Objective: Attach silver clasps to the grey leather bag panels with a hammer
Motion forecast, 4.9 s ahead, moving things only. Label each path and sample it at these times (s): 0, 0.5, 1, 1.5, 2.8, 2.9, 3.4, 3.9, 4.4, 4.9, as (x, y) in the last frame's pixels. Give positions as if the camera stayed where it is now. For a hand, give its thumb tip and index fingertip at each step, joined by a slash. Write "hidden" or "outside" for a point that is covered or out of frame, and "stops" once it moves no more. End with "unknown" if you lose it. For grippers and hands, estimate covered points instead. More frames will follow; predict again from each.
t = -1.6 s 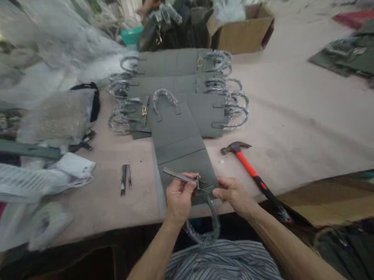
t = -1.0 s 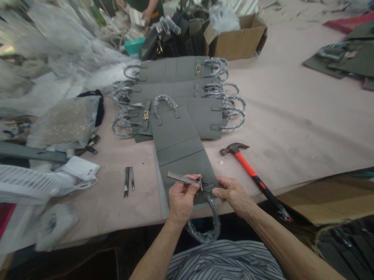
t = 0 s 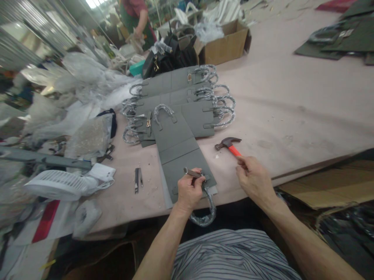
claw hammer with orange and black handle: (242, 161) (243, 167) (272, 152) (249, 185) (237, 161) stops
silver two-prong punch: (193, 173) (198, 174) (204, 173) (205, 174) (143, 182) (144, 180) (145, 185) stops
left hand: (201, 177)/(202, 174) (203, 177)/(204, 174) (205, 178)/(208, 176) (206, 178)/(208, 178) (145, 189)/(145, 195) (144, 186)/(144, 189) (180, 191)/(180, 192) (173, 198)/(176, 200) (159, 192)/(167, 186) (139, 180)/(137, 181)
right hand: (239, 166)/(235, 158) (244, 175)/(246, 173) (263, 174)/(266, 185) (259, 195)/(276, 200) (209, 176)/(210, 167) (209, 175)/(209, 166) (207, 178)/(202, 183) (208, 183)/(209, 189) (211, 182)/(199, 177) (202, 178)/(197, 175)

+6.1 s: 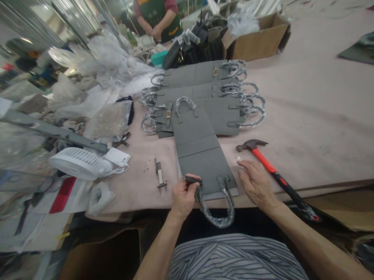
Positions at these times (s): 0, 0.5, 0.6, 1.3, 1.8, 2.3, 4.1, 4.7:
claw hammer with orange and black handle: (269, 166) (269, 166) (269, 166) (269, 166) (269, 166) (269, 166) (248, 197) (254, 158)
dark flat chisel punch: (193, 180) (193, 183) (193, 183) (196, 183) (197, 183) (198, 180) (204, 183) (203, 182)
left hand: (197, 182)/(197, 180) (197, 185)/(197, 182) (197, 184)/(197, 182) (201, 184)/(200, 182) (202, 183)/(202, 182) (201, 182)/(203, 180) (205, 184)/(209, 181) (205, 184)/(207, 181)
right hand: (240, 170)/(235, 164) (234, 171)/(230, 167) (233, 172)/(230, 168) (233, 172)/(229, 168) (233, 172)/(230, 169) (234, 172)/(230, 169) (268, 210)/(280, 216) (243, 171)/(244, 165)

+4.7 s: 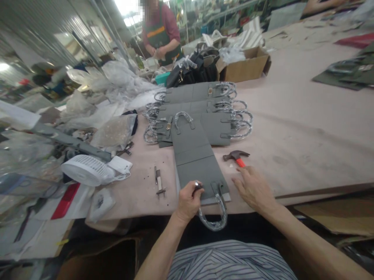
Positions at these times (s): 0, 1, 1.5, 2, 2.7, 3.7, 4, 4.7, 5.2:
claw hammer with orange and black handle: (243, 166) (249, 176) stops
right hand: (234, 178)/(235, 172) (216, 183)/(216, 174) (216, 183)/(216, 174) (217, 183)/(216, 174) (217, 184)/(217, 174) (253, 190)/(255, 189) (248, 182)/(250, 189) unknown

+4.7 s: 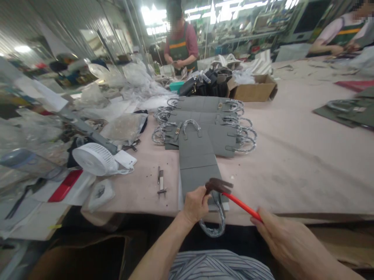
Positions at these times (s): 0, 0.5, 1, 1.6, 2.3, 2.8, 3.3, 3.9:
dark flat chisel punch: (207, 192) (207, 191) (173, 173) (146, 174) hidden hidden (143, 181) (143, 181)
thin round metal punch: (158, 173) (158, 173) (158, 173) (158, 173) (158, 168) (154, 167) (199, 185) (201, 187)
left hand: (206, 194)/(209, 191) (207, 194)/(209, 192) (179, 172)/(179, 174) (159, 176)/(156, 178) (159, 170)/(156, 177) (156, 171)/(155, 172) (201, 183)/(201, 185) (201, 186)/(203, 188)

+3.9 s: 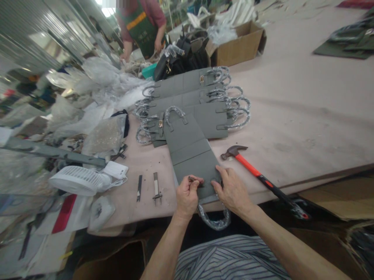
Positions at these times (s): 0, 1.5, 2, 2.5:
claw hammer with orange and black handle: (253, 171) hidden (258, 159) (255, 170)
thin round metal punch: (196, 181) (203, 182) stops
left hand: (196, 180)/(199, 181) (203, 184)/(207, 184) stops

